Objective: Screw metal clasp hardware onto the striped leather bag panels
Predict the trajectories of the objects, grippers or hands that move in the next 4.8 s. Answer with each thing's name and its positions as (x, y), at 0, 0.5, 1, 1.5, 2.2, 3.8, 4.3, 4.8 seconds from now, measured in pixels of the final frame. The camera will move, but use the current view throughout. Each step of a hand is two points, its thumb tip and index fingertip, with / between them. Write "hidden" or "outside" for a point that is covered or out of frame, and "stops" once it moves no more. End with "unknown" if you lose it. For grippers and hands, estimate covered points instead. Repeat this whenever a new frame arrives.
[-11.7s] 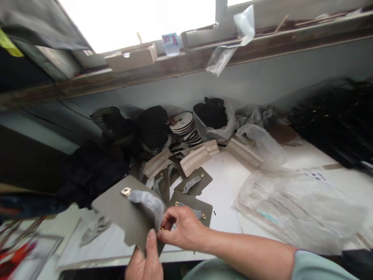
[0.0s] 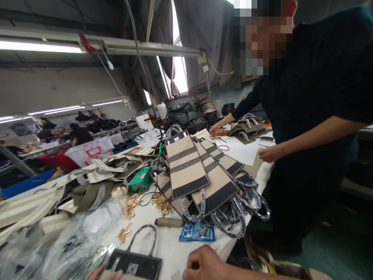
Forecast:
right hand: (187, 278)/outside (184, 278)/(190, 279) outside outside outside unknown

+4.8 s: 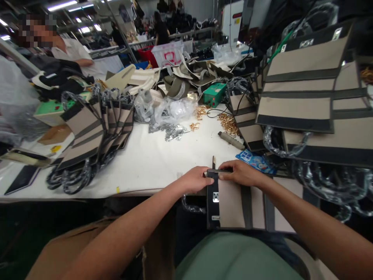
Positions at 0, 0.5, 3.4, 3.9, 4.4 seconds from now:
beige and black striped bag panel: (256, 204) (258, 207) hidden (268, 193) (252, 203)
left hand: (212, 181)/(214, 179) (210, 181)/(207, 169) unknown

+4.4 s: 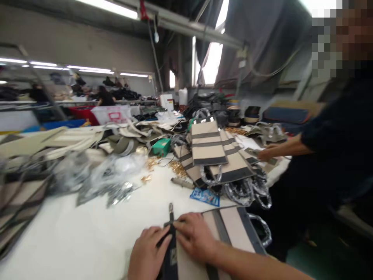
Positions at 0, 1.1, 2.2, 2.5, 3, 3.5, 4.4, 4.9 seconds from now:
beige and black striped bag panel: (214, 243) (208, 250) (217, 251) (218, 259) (221, 261) (220, 264) (215, 230) (220, 225)
gray wrapped utility knife: (182, 183) (178, 179) (167, 194) stops
small silver metal backing plate: hidden hidden (180, 186) (176, 227) (173, 233) (174, 233) hidden hidden
left hand: (169, 238)/(173, 231) (169, 241)/(171, 231) (172, 241)/(172, 233) (174, 240)/(173, 232) (174, 240)/(171, 230) (174, 239)/(171, 230) (175, 222)/(167, 232) unknown
right hand: (179, 240)/(173, 228) (180, 184)/(177, 178) (177, 186)/(183, 185) (177, 224)/(178, 227) (176, 231)/(175, 235) (176, 231)/(177, 232) (173, 233)/(173, 229) (173, 232)/(174, 228)

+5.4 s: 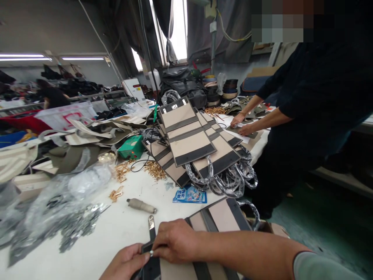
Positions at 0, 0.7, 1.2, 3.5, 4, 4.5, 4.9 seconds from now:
beige and black striped bag panel: (201, 237) (201, 250) (199, 249) (205, 270) (206, 267) (206, 266) (204, 269)
gray wrapped utility knife: (142, 205) (137, 205) (139, 202) (144, 235) (151, 229) (152, 226) (142, 223)
right hand: (153, 259)/(152, 251) (134, 225)/(137, 205) (132, 204)/(136, 202) (118, 266)/(133, 264) (120, 258)/(141, 250) (125, 258)/(141, 255) (131, 239)/(142, 229)

